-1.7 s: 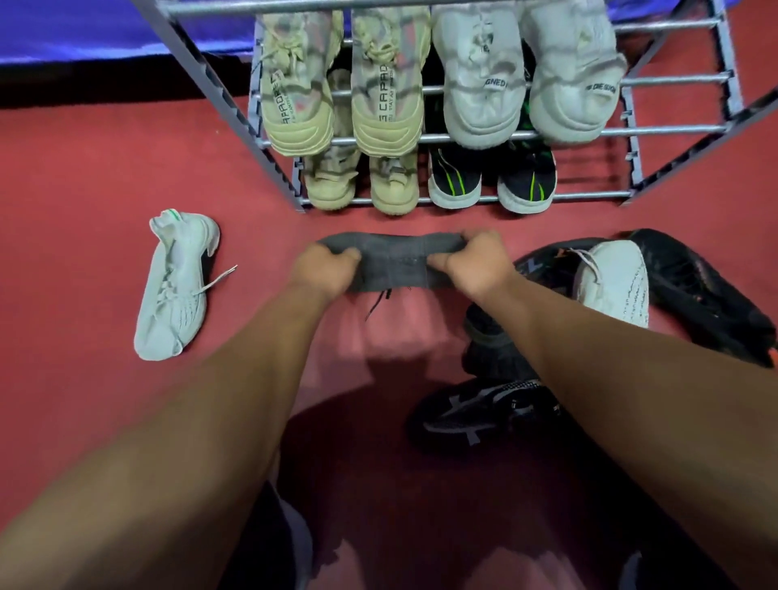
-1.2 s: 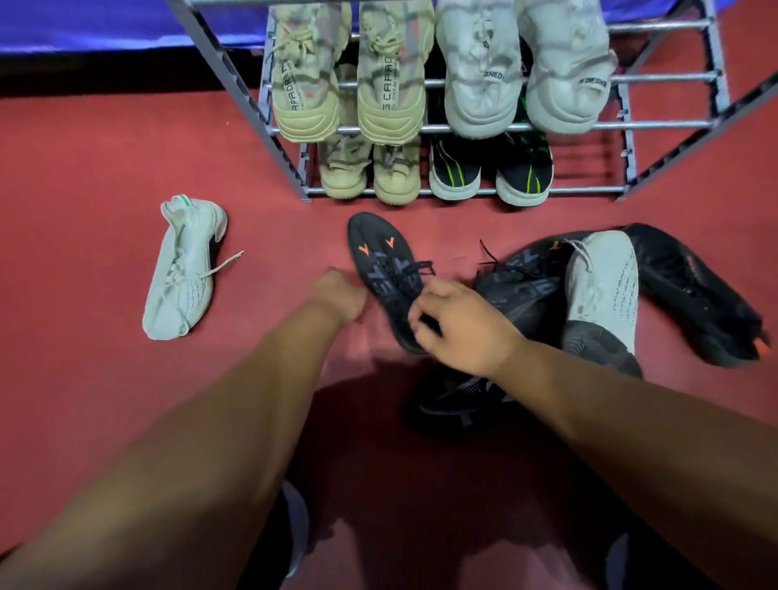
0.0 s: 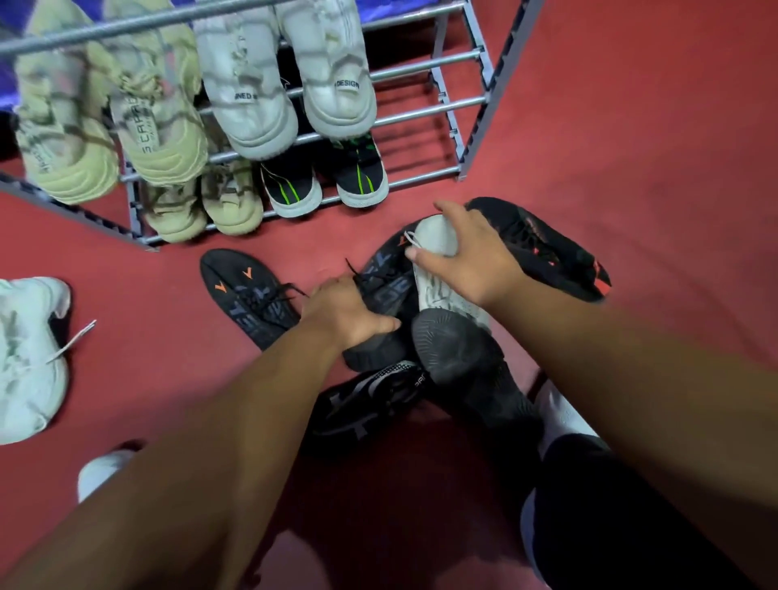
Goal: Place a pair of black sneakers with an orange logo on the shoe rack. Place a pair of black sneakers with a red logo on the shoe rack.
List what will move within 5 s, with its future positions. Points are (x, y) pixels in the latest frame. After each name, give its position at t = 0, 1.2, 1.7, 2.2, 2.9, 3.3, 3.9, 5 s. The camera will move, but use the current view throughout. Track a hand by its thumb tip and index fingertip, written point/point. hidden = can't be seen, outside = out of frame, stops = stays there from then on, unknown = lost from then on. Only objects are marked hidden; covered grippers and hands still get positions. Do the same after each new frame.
black sneaker with orange logo: (255, 302) (183, 330) (175, 339) outside hidden outside outside outside
black sneaker with orange logo: (384, 298) (235, 313) (234, 309) (3, 411) hidden outside outside outside
left hand: (404, 322)/(352, 295) (243, 363)/(172, 376) (230, 381)/(153, 380) outside unknown
right hand: (413, 251)/(437, 209) (257, 361)/(282, 292) (251, 365)/(284, 288) (76, 552)/(157, 376) unknown

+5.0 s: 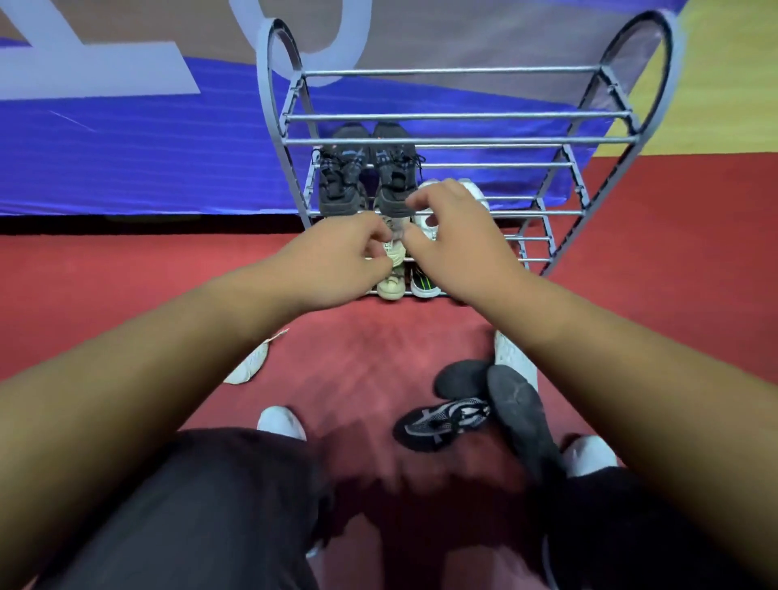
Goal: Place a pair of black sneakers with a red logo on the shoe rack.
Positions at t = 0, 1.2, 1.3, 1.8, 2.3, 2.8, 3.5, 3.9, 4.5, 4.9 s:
black sneaker with red logo: (523, 416) (510, 406) (509, 407) (488, 400) (392, 356) (386, 359) (384, 366) stops
black sneaker with white logo: (462, 380) (462, 380) (462, 380) (462, 380) (462, 380) (462, 380) (489, 363) (491, 362) (476, 362) (475, 359)
white lace-up sneaker: (515, 359) (515, 359) (515, 359) (515, 359) (515, 359) (518, 358) (558, 356) (549, 370) stops
left hand: (387, 258)/(392, 242) (462, 425)/(451, 404) (463, 431)/(450, 404) (468, 402)/(464, 396) (404, 381)/(378, 377) (389, 410)/(373, 387) (472, 401)/(470, 377) (449, 392)/(461, 361) (438, 357)/(432, 349) (511, 366)/(514, 357)
right hand: (409, 228)/(410, 208) (512, 443)/(532, 403) (513, 446)/(535, 397) (495, 426)/(509, 383) (460, 382)/(455, 376) (491, 396)/(501, 386) (543, 402)/(557, 390) (510, 379)/(508, 348) (522, 359)/(524, 353) (591, 371)/(598, 360)

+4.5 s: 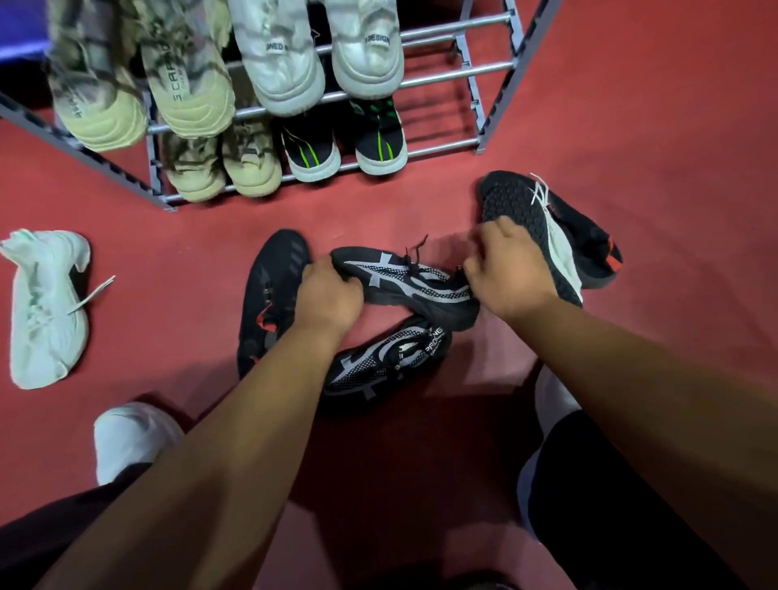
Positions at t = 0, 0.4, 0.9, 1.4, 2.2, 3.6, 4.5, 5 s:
black sneaker with red logo: (271, 302) (271, 302) (271, 302) (271, 302) (275, 300) outside outside outside
black sneaker with red logo: (583, 241) (579, 220) (581, 232) (582, 223) (330, 312) hidden outside outside
left hand: (348, 280)/(340, 267) (462, 274)/(466, 256) (489, 278)/(491, 261) (428, 281)/(428, 261) (298, 368)/(237, 351) unknown
right hand: (477, 257)/(481, 245) (582, 254)/(590, 231) (575, 292)/(580, 226) (568, 276)/(630, 213) (352, 362)/(409, 316) (332, 225)/(548, 33) outside outside

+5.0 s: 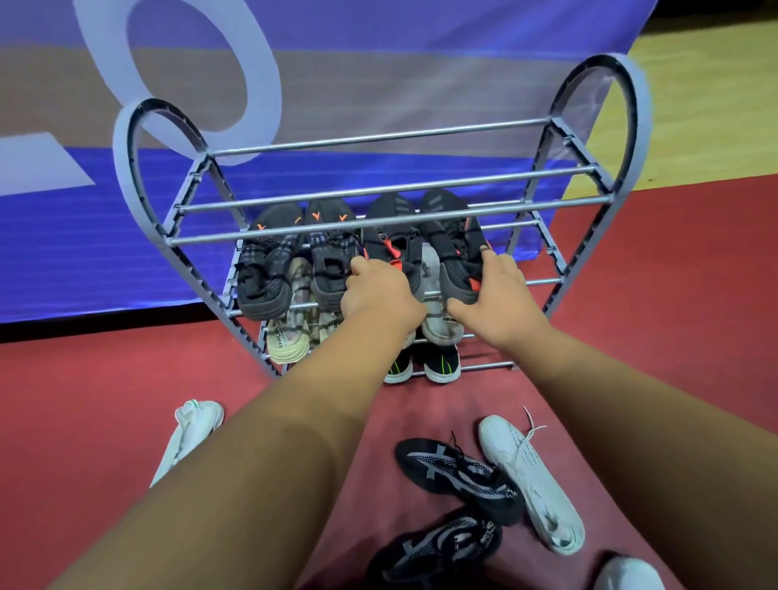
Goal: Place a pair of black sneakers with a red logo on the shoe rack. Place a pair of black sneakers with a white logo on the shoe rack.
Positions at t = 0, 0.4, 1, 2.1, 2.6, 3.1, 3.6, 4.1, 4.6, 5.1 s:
black sneaker with red logo: (393, 241) (394, 239) (383, 264) stops
black sneaker with white logo: (434, 550) (434, 550) (434, 550) (452, 546) (396, 495) (388, 488) (350, 412) (104, 209) (182, 118) (215, 141)
black sneaker with white logo: (459, 479) (459, 479) (459, 479) (445, 465) (437, 477) (457, 469) (444, 386) (327, 115) (290, 85) (304, 145)
left hand: (420, 307)/(368, 274) (424, 295)/(365, 258) (405, 304)/(373, 275) outside/(423, 531) (391, 506)/(352, 484) (426, 508)/(353, 507) (369, 498)/(333, 446) (19, 414)/(24, 316) (186, 181)/(146, 188) (224, 182)/(197, 191)
right hand: (450, 301)/(481, 258) (446, 294)/(475, 252) (462, 326)/(498, 278) (477, 506)/(486, 469) (443, 531)/(482, 487) (457, 518)/(495, 491) (471, 460)/(498, 425) (372, 322)/(428, 234) (311, 158)/(336, 167) (297, 176)/(344, 167)

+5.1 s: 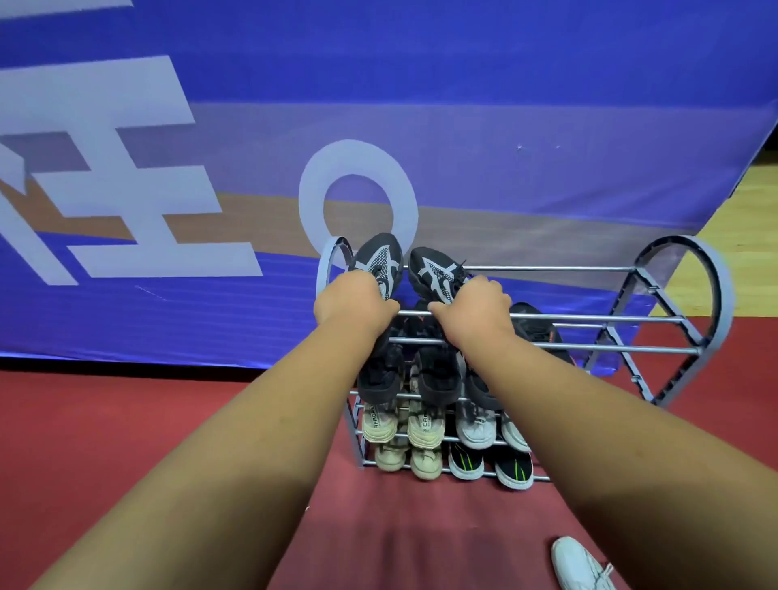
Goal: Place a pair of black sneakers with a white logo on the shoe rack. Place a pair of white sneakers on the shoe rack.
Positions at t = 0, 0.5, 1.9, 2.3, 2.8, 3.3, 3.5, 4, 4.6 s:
black sneaker with white logo: (377, 270) (375, 287) (369, 294) stops
black sneaker with white logo: (438, 277) (435, 283) (423, 294) stops
white lace-up sneaker: (270, 520) (270, 520) (270, 520) (270, 520) (275, 486) (322, 504) (394, 554) (422, 562) (449, 575)
white lace-up sneaker: (581, 566) (581, 566) (581, 566) (581, 566) (581, 566) (581, 566) (581, 566) (586, 580) outside
left hand: (386, 304)/(369, 309) (374, 323)/(362, 315) (285, 453)/(271, 465) (260, 509)/(256, 506) (294, 482)/(290, 476) (363, 530)/(362, 537) outside outside/(407, 574) outside
right hand: (434, 302)/(466, 297) (425, 316)/(452, 306) (359, 439)/(356, 444) (318, 490)/(322, 501) (350, 520)/(351, 529) (415, 545)/(416, 555) (463, 567)/(464, 576) outside/(592, 581) outside

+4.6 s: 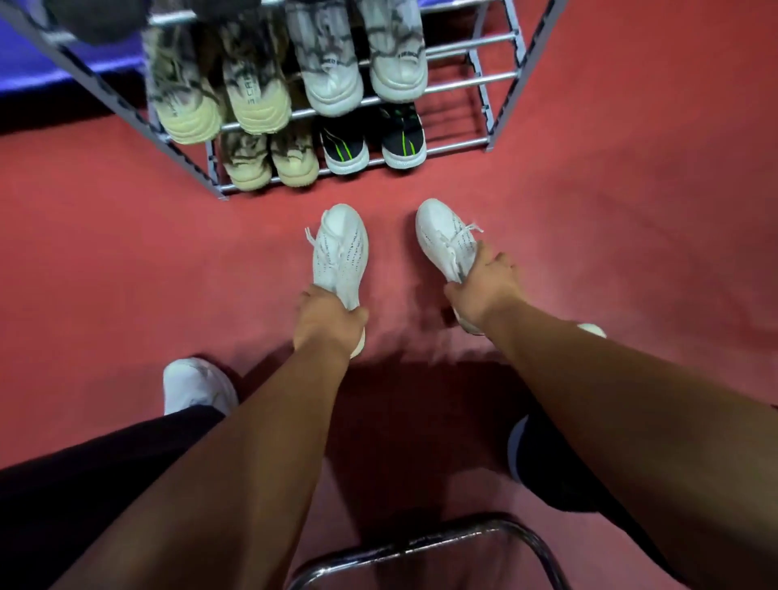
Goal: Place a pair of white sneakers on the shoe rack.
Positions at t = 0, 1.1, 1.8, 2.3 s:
white lace-up sneaker: (338, 268) hidden outside outside
white lace-up sneaker: (451, 253) hidden outside outside

